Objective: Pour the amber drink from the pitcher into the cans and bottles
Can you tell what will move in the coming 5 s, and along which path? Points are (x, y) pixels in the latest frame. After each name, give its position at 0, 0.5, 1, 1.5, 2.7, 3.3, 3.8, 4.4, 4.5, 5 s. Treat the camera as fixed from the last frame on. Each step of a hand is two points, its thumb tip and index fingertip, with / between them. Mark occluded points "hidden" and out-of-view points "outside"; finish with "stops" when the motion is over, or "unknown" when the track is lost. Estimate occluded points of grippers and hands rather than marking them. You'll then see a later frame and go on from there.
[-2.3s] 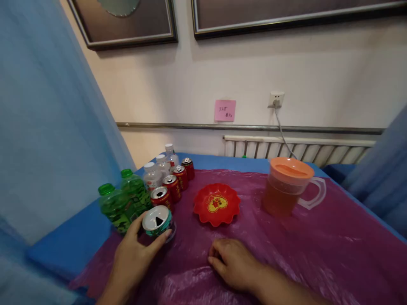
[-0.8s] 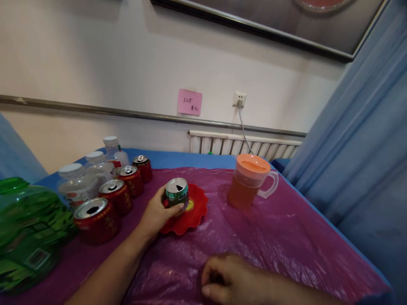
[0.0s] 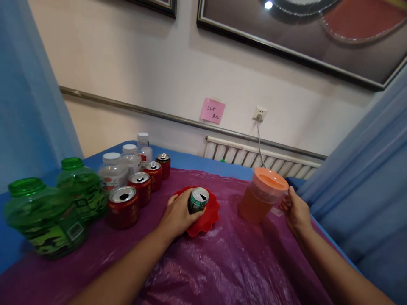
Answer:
green soda can: (198, 202) (198, 202) (200, 205) (202, 206) stops
clear pitcher with orange lid: (262, 197) (259, 201) (249, 213) (244, 215) (242, 218) stops
left hand: (202, 211)/(200, 191) (201, 214)/(197, 193) (202, 219)/(198, 196) (204, 221)/(200, 199) (206, 225)/(202, 202) stops
right hand: (290, 187)/(290, 202) (284, 174)/(291, 190) (265, 180)/(276, 195) (257, 183)/(271, 197) (248, 184)/(266, 199) stops

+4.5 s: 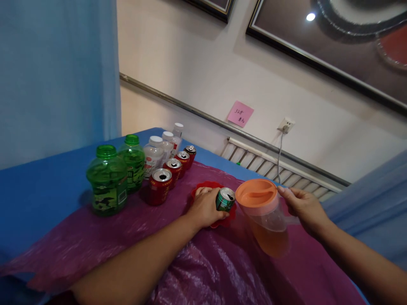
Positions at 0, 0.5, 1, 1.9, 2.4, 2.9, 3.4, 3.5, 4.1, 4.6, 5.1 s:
right hand: (278, 187)/(292, 204) (279, 186)/(296, 203) (281, 185)/(295, 203) (282, 185)/(296, 204) (283, 184)/(297, 203) (284, 184)/(299, 203) stops

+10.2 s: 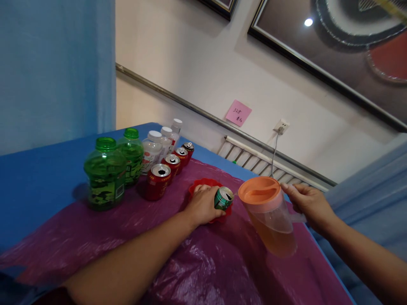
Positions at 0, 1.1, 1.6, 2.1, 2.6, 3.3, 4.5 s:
clear pitcher with orange lid: (270, 216) (268, 214) (261, 205) (267, 210) (269, 213) (279, 208) (279, 208)
left hand: (225, 216)/(222, 195) (225, 216)/(222, 195) (223, 213)/(221, 191) (221, 208)/(219, 187) (218, 207)/(221, 188) (218, 205)/(221, 186) (223, 205)/(221, 186)
right hand: (281, 183)/(297, 202) (279, 183)/(293, 202) (285, 184)/(292, 201) (299, 199)/(298, 213) (320, 217)/(311, 215) (251, 233)/(250, 229) (249, 229)/(247, 229)

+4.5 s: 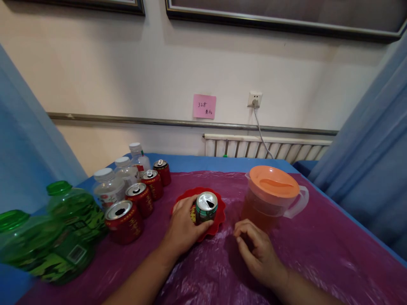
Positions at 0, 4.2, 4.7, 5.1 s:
green soda can: (206, 208) (300, 183) stops
red drink can: (124, 222) (209, 188) (212, 211) (201, 201)
left hand: (209, 220)/(202, 199) (198, 212)/(198, 211) (207, 222)/(206, 196) (204, 212)/(194, 193)
right hand: (241, 239)/(237, 241) (203, 203)/(216, 177) (214, 221)/(216, 193) (244, 226)/(255, 193)

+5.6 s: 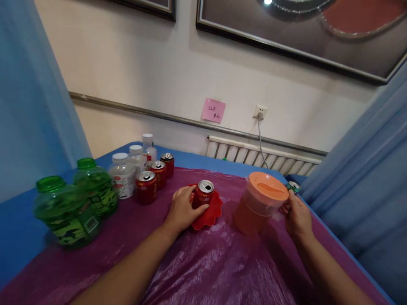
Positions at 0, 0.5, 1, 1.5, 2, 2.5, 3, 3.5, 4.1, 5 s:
clear pitcher with orange lid: (259, 203) (251, 205) (248, 203) (248, 203) (248, 204) (248, 204) (249, 204) (248, 203) (249, 202) (251, 201)
left hand: (205, 206)/(198, 187) (205, 209)/(201, 190) (206, 213)/(202, 193) (207, 215)/(203, 194) stops
right hand: (290, 192)/(288, 206) (266, 178)/(275, 192) (250, 172)/(267, 184) (247, 171)/(267, 181) (246, 171)/(268, 182) (246, 171)/(267, 182) (246, 170)/(267, 182) (245, 169)/(268, 182) (246, 168)/(269, 181) (248, 168)/(269, 180)

